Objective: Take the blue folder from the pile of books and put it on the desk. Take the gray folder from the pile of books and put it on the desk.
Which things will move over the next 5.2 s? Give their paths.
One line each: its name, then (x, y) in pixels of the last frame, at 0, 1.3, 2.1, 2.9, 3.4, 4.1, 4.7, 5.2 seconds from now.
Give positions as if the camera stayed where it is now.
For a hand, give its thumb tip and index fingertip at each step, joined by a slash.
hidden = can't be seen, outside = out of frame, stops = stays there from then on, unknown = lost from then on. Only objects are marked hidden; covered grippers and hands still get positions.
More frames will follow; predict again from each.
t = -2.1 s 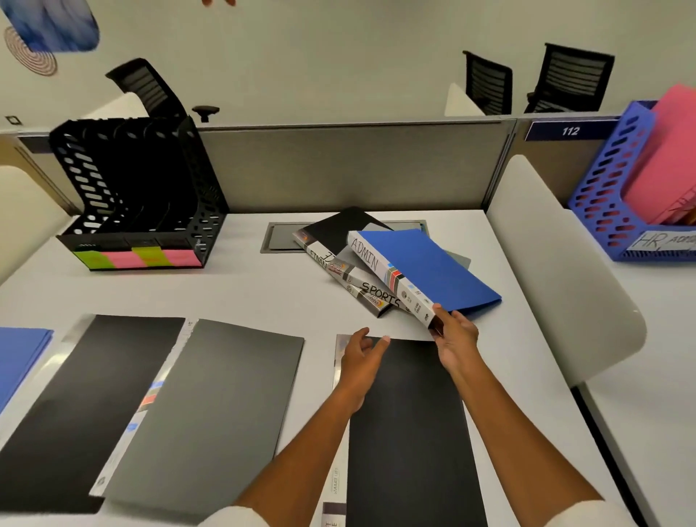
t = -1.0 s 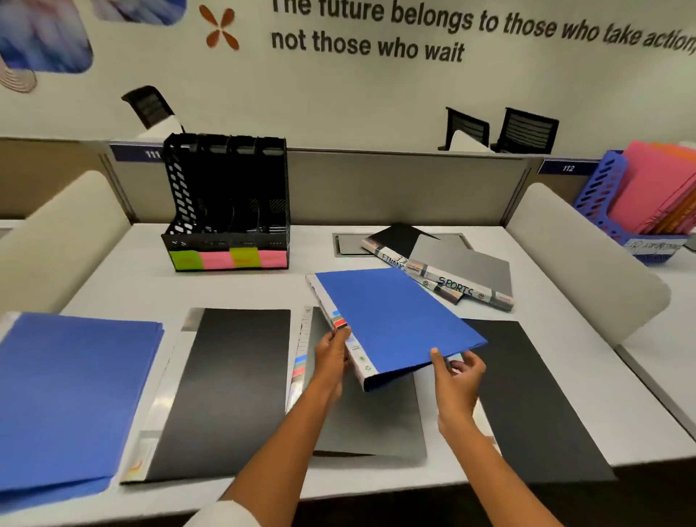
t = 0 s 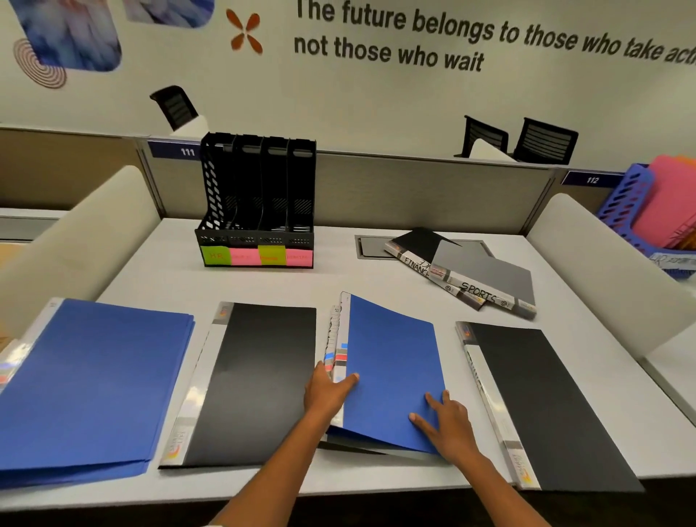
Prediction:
blue ADMIN folder: (389, 372) (408, 355) (395, 371) (396, 371) (389, 371) stops
gray SPORTS folder: (484, 278) (484, 278) (484, 278) (484, 278) (484, 278) (485, 276) (485, 275) (494, 290)
dark gray ADMIN folder: (364, 447) (364, 347) (368, 443) (400, 452) stops
left hand: (357, 372)/(336, 364) (401, 351)/(363, 334) (370, 381)/(347, 372) (391, 340)/(360, 308) (470, 335)/(445, 308) (492, 314)/(465, 298) (482, 318)/(458, 310) (478, 332)/(465, 328)
right hand: (411, 412)/(426, 392) (428, 404)/(432, 390) (430, 406)/(436, 390) (433, 399)/(435, 384) (527, 338)/(532, 329) (537, 303)/(543, 304) (525, 295)/(522, 300) (530, 319)/(526, 315)

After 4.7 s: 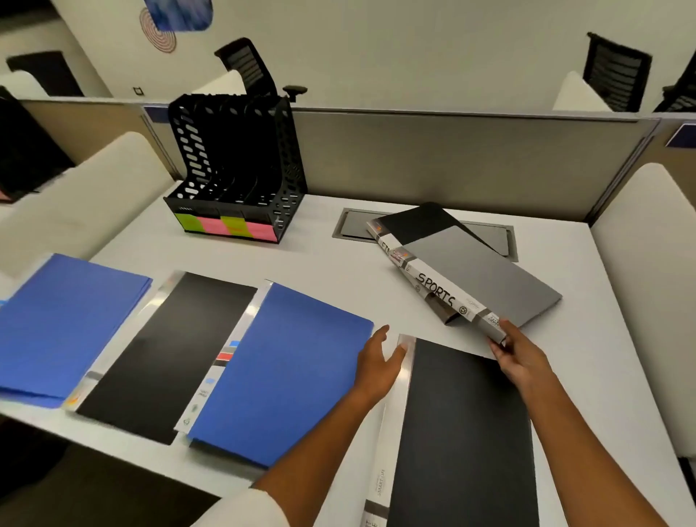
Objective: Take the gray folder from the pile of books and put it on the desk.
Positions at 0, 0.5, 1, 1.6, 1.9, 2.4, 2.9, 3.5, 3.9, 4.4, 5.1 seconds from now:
gray SPORTS folder: (473, 279) (458, 306) (395, 347) (377, 482) outside (444, 515) (446, 459) outside (520, 497) (499, 497) (481, 441)
black FINANCE folder: (457, 440) (457, 440) (457, 440) (457, 440) (457, 440) (457, 440) (457, 440) (434, 426) (448, 446) (450, 478) (464, 482)
left hand: (404, 342)/(387, 324) (373, 362)/(371, 352) (308, 421)/(322, 416) outside outside outside/(394, 525) (400, 508)/(392, 470) outside/(452, 520) (468, 522)/(456, 477) (444, 522)/(435, 486) (422, 487)/(414, 448)
right hand: (497, 321)/(500, 324) (468, 359)/(477, 350) (388, 437)/(408, 411) outside outside outside outside outside outside outside outside

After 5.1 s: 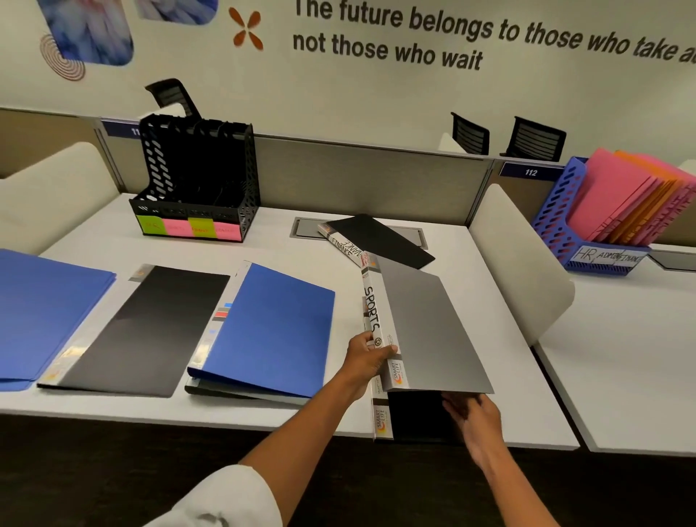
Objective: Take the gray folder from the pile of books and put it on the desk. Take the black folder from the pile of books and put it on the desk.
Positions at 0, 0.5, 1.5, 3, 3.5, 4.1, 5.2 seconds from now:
gray SPORTS folder: (424, 328) (389, 319) (218, 272) (166, 326) (155, 322) stops
left hand: (396, 349)/(386, 336) (355, 342)/(351, 331) (129, 285)/(138, 270) (80, 332)/(85, 317) (175, 281)/(162, 258) (302, 268)/(294, 246) (365, 270)/(354, 266)
right hand: (462, 398)/(462, 382) (447, 361)/(448, 357) (242, 306)/(257, 295) (139, 363)/(167, 337) (201, 302)/(229, 271) (345, 288)/(369, 276) (389, 264)/(398, 269)

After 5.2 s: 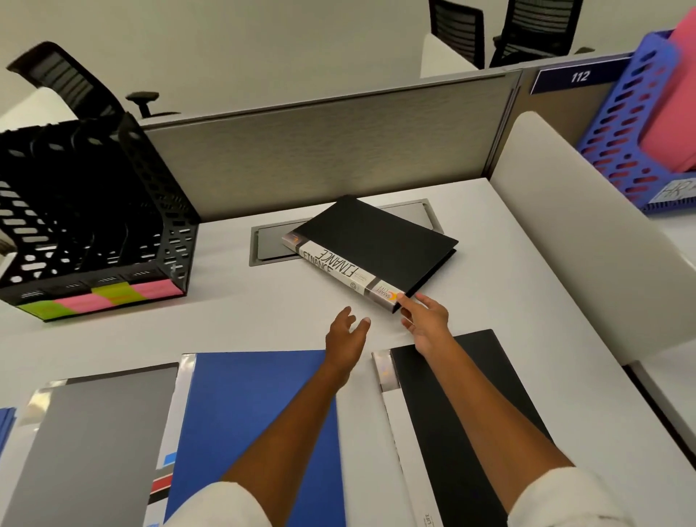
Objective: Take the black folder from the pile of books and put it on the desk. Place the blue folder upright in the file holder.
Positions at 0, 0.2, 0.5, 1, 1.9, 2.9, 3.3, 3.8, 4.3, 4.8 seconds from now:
black FINANCE folder with two labels: (372, 250) (370, 259) (372, 280) (387, 306) (476, 397) (454, 410) (464, 373) stops
left hand: (366, 318)/(349, 306) (366, 309)/(365, 308) (364, 328)/(359, 321) (357, 372)/(356, 358) outside/(421, 510) outside/(394, 514) outside/(278, 520) outside outside outside
right hand: (399, 295)/(413, 293) (385, 308)/(399, 301) (377, 339)/(397, 333) (459, 348)/(474, 338) outside outside/(590, 490) (439, 526)/(468, 453) outside/(214, 474) outside outside

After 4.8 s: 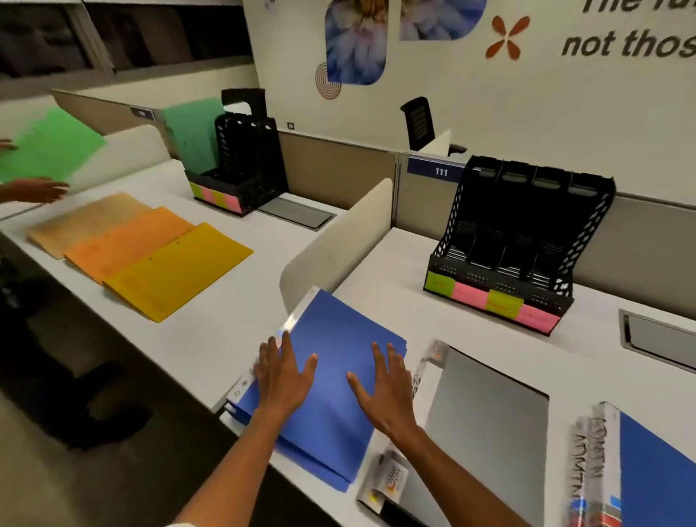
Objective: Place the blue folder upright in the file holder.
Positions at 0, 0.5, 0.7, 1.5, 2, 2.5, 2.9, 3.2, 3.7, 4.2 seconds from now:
blue HR folder: (321, 380) (328, 383) (323, 379) (332, 354) (392, 271) (475, 220) (501, 162) (502, 147) (486, 152) (465, 181)
left hand: (314, 355)/(282, 332) (294, 351)/(276, 348) (293, 350)/(280, 343) (327, 322)/(320, 320) (399, 307)/(386, 273) (476, 275)/(461, 220) (441, 238)/(435, 216) (429, 250)/(428, 240) (431, 251)/(424, 247) (432, 251)/(441, 247)
right hand: (350, 374)/(375, 342) (313, 374)/(336, 354) (306, 378)/(335, 355) (332, 328)/(347, 318) (392, 231)/(392, 239) (473, 205)/(494, 200) (507, 149)/(519, 145) (496, 144)/(515, 139) (475, 167)/(499, 158) (450, 200)/(469, 193)

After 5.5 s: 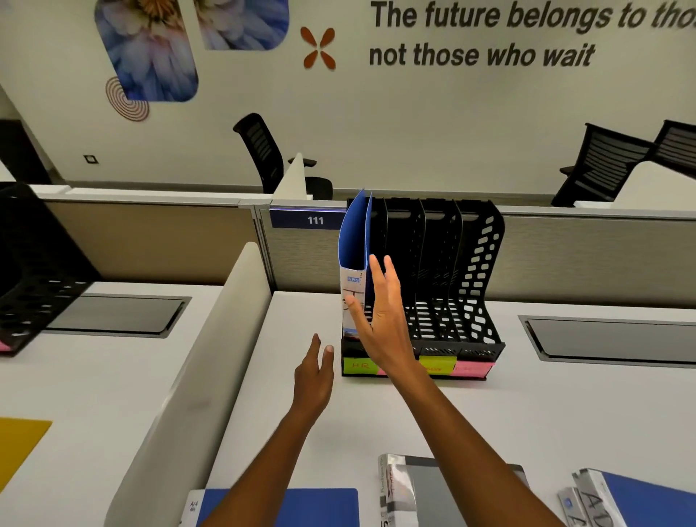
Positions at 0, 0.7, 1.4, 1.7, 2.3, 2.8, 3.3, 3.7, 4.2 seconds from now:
blue HR folder: (294, 509) outside outside (296, 496) (334, 369) (413, 291) (477, 283) (455, 269) (410, 215)
left hand: (329, 346)/(316, 332) (235, 487)/(227, 460) outside/(187, 492) outside/(230, 511) (308, 443)/(285, 423) (444, 415)/(402, 380) (509, 416)/(463, 352) (391, 405)/(375, 372) (365, 384)/(341, 338)
right hand: (351, 294)/(373, 257) (291, 512)/(295, 466) (274, 494)/(273, 484) (307, 419)/(304, 414) (377, 344)/(413, 310) (393, 362)/(469, 310) (491, 322)/(535, 300) (500, 303)/(547, 270) (411, 249)/(448, 226)

